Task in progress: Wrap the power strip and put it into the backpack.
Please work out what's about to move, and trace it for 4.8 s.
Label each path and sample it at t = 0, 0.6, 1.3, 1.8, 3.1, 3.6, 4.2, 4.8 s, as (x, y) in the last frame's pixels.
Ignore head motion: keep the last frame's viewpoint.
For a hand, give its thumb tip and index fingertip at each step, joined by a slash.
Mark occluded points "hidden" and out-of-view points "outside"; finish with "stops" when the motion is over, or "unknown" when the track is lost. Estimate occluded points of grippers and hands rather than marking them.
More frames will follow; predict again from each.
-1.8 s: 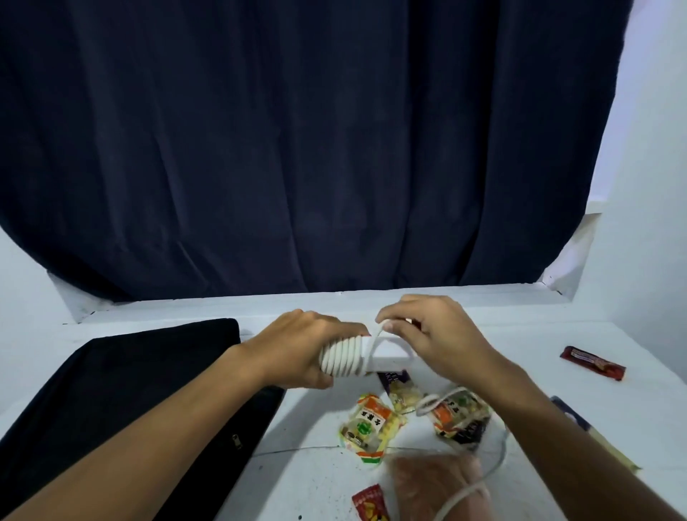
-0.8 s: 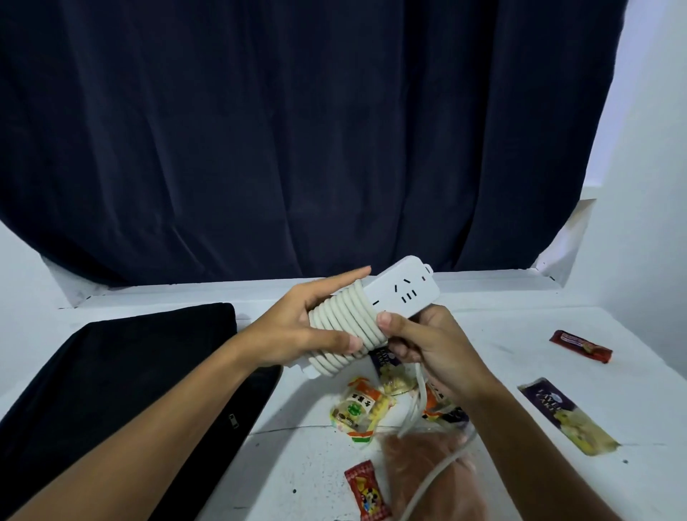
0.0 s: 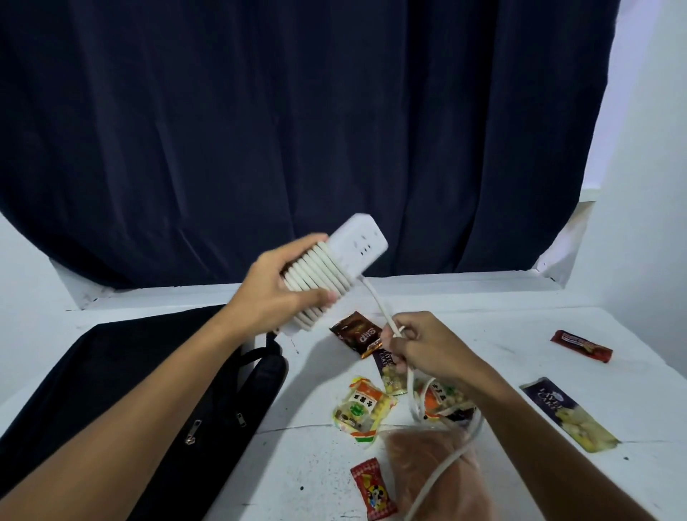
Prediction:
white power strip with cord: (331, 271) (323, 283) (317, 258) (309, 262) (284, 293) (290, 298) (292, 297) (299, 310)
left hand: (336, 297)/(328, 239) (314, 305)/(345, 251) (303, 286)/(315, 206) (307, 285)/(313, 216) (266, 321)/(305, 254) (291, 336)/(306, 226) (305, 321)/(309, 238) (309, 330)/(313, 254)
right hand: (384, 339)/(383, 346) (373, 229)/(366, 234) (360, 272)/(358, 271) (333, 247)/(341, 270) (359, 278)/(341, 290) (337, 270)/(325, 272) (318, 262)/(320, 290) (329, 279)/(329, 300)

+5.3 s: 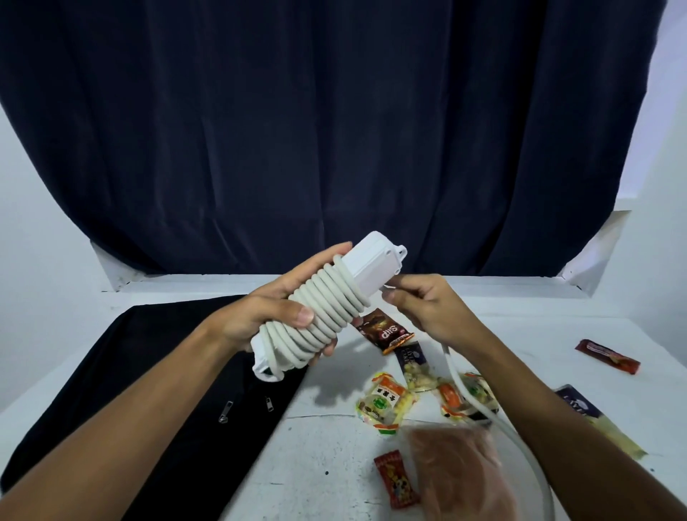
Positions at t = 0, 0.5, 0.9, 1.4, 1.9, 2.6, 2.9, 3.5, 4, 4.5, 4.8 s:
white power strip with cord: (324, 305) (321, 292) (318, 287) (311, 297) (283, 301) (306, 347) (317, 322) (316, 326) (316, 341) (314, 339) (312, 334)
left hand: (324, 327)/(359, 255) (336, 293)/(346, 258) (338, 298)/(341, 245) (332, 299)/(342, 260) (291, 298)/(314, 292) (300, 365)/(346, 318) (306, 340)/(345, 261) (314, 338)/(341, 265) (311, 364)/(344, 290) (309, 354)/(339, 281) (311, 347)/(337, 281)
right hand: (386, 291)/(373, 269) (384, 294)/(380, 305) (405, 297)/(396, 284) (388, 321)/(384, 315) (400, 309)/(385, 307) (363, 280)/(364, 281) (360, 285)/(346, 282) (352, 299)/(352, 322) (355, 348)/(341, 323) (352, 332)/(348, 317) (350, 309)/(349, 322)

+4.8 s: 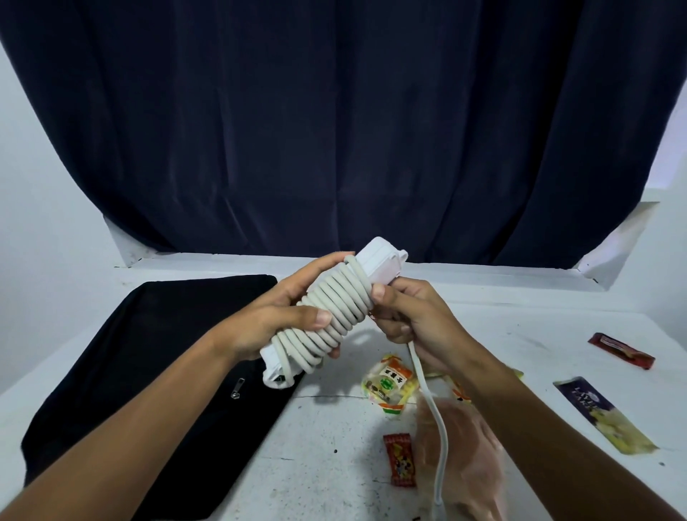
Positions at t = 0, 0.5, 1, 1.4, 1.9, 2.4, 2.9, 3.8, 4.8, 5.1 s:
white power strip with cord: (331, 313) (289, 275) (327, 345) (318, 328) (322, 337) (300, 352) (159, 401) (183, 344) (94, 343) (111, 339)
black backpack: (163, 385) (163, 385) (163, 385) (163, 385) (163, 385) (163, 385) (163, 385) (37, 422) (64, 392) (67, 375)
left hand: (330, 325)/(357, 260) (304, 287)/(318, 228) (325, 359)/(369, 304) (314, 347)/(337, 263) (336, 344)/(335, 276) (316, 350)/(279, 295) (120, 368)/(142, 327) (115, 328)/(116, 321) (137, 271)/(156, 265) (140, 271)/(160, 267)
right hand: (370, 289)/(367, 302) (387, 333)/(382, 336) (377, 275)/(369, 271) (382, 303)/(362, 300) (360, 283)/(357, 323) (284, 410)/(304, 311) (135, 456)/(165, 364) (161, 360)/(190, 328) (88, 338)/(99, 345) (93, 322)/(110, 317)

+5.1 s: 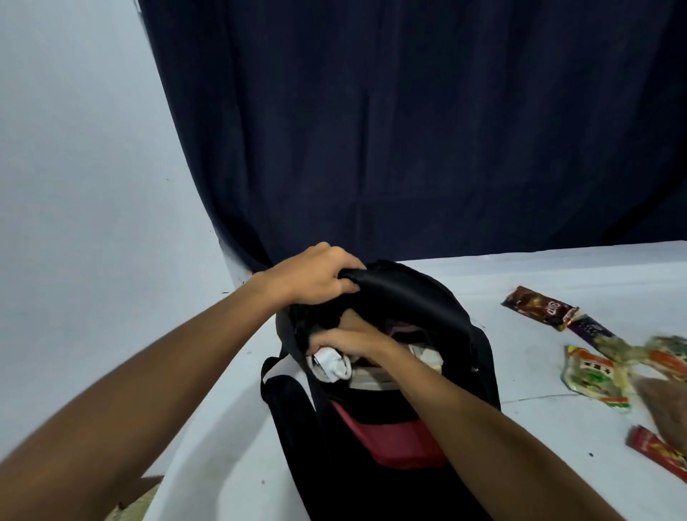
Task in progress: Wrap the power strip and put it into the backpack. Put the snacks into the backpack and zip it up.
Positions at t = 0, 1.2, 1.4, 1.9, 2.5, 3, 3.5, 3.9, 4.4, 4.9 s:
black backpack: (384, 403) (385, 423) (384, 427) (400, 418) (524, 457) (542, 466) (550, 465) (572, 476) (612, 482) (585, 454)
clear bag with pinkish-orange contents: (666, 408) (666, 408) (666, 408) (666, 408) (666, 408) outside outside outside (551, 404) (511, 385)
left hand: (355, 286)/(370, 279) (261, 370)/(270, 379) (285, 372)/(282, 369) (356, 389)/(296, 366) (491, 449)/(409, 430) (588, 496)/(535, 465) (548, 468)/(574, 476) (558, 414)/(551, 391) (544, 309)/(542, 312) (532, 288)/(526, 292)
right hand: (308, 347)/(318, 340) (463, 362)/(474, 400) (480, 358)/(487, 365) (458, 376)/(467, 352) (572, 395)/(568, 372) outside/(648, 408) outside outside (630, 419)/(564, 402) (492, 362)/(470, 347)

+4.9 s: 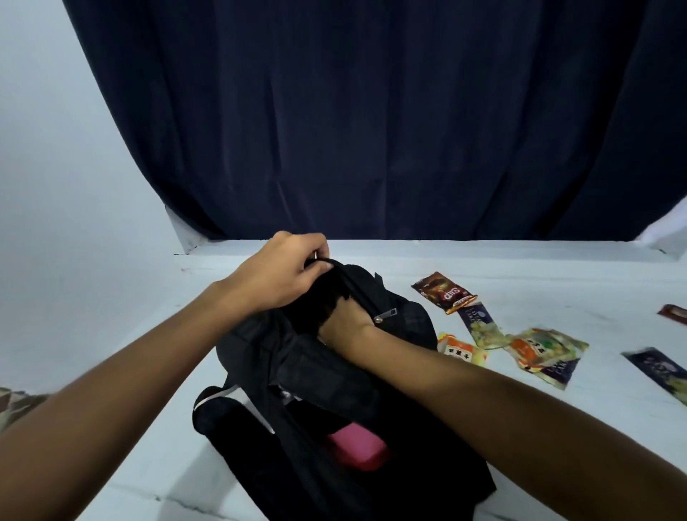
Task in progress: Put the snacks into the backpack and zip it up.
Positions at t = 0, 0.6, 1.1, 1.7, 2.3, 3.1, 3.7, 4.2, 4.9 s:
black backpack: (343, 403) (357, 405) (367, 415) (366, 407) (356, 376) (354, 364) (356, 371) (353, 378) (358, 385)
yellow and orange snack packet: hidden hidden (449, 356) (320, 340) (330, 326) (342, 310) stops
brown snack packet: (443, 292) (443, 292) (443, 292) (443, 292) (443, 292) (420, 243) (384, 264) (327, 297) (339, 308)
purple and yellow snack packet: (482, 324) (482, 324) (482, 324) (482, 324) (482, 324) (482, 324) (482, 324) (482, 324) (450, 314)
left hand: (328, 261)/(320, 264) (326, 257)/(320, 260) (327, 269)/(323, 272) (328, 260)/(322, 262) (312, 225)/(306, 226) (319, 229)/(311, 230) (320, 233)/(307, 234) (316, 238)/(306, 238) (326, 248)/(315, 249)
right hand: (330, 328)/(326, 315) (384, 277)/(371, 281) (461, 372)/(444, 344) (334, 337)/(317, 328) (318, 311)/(307, 308) (419, 243)/(419, 253) (310, 276)/(302, 269) (321, 282)/(313, 287) (456, 315)/(457, 313)

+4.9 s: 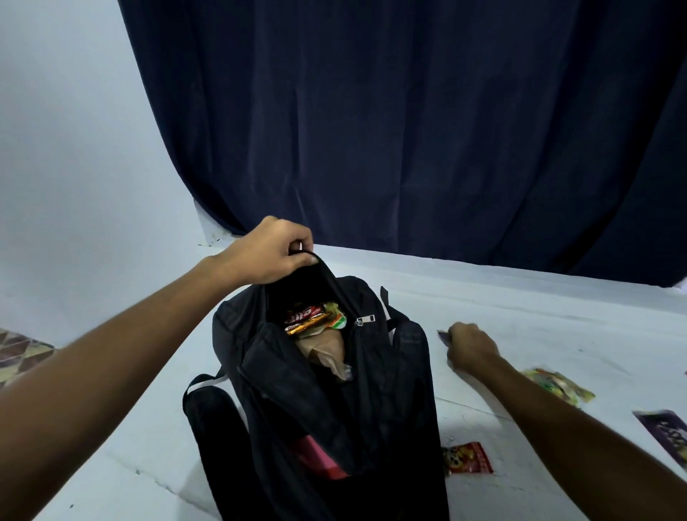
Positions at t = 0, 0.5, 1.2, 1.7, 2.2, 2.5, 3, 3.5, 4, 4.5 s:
black backpack: (327, 397) (326, 396) (322, 404) (324, 420) (325, 419) (324, 416) (317, 420) (321, 421) (322, 416) (326, 412)
yellow and orange snack packet: (558, 386) (558, 386) (558, 386) (558, 386) (558, 386) (558, 386) (550, 394) (542, 402) (488, 391) (339, 339)
purple and yellow snack packet: (445, 338) (330, 316) (298, 336) stops
small red snack packet: (467, 459) (467, 459) (467, 459) (472, 457) (417, 344) (292, 320) stops
left hand: (317, 259)/(306, 258) (312, 259)/(305, 257) (306, 264)/(301, 264) (315, 272)/(306, 271) (315, 276)/(304, 277) (312, 271)/(304, 271) (313, 268)/(307, 269) (318, 273)/(311, 275) (317, 277)/(310, 279) (317, 272)/(308, 273)
right hand: (451, 340)/(453, 338) (329, 307)/(316, 310) (338, 278)/(328, 278) (454, 478)/(452, 455) (404, 352)/(396, 339) (311, 323)/(300, 310) (385, 279)/(365, 275) (508, 380)/(500, 370) (492, 364)/(493, 366) (367, 310)/(363, 310)

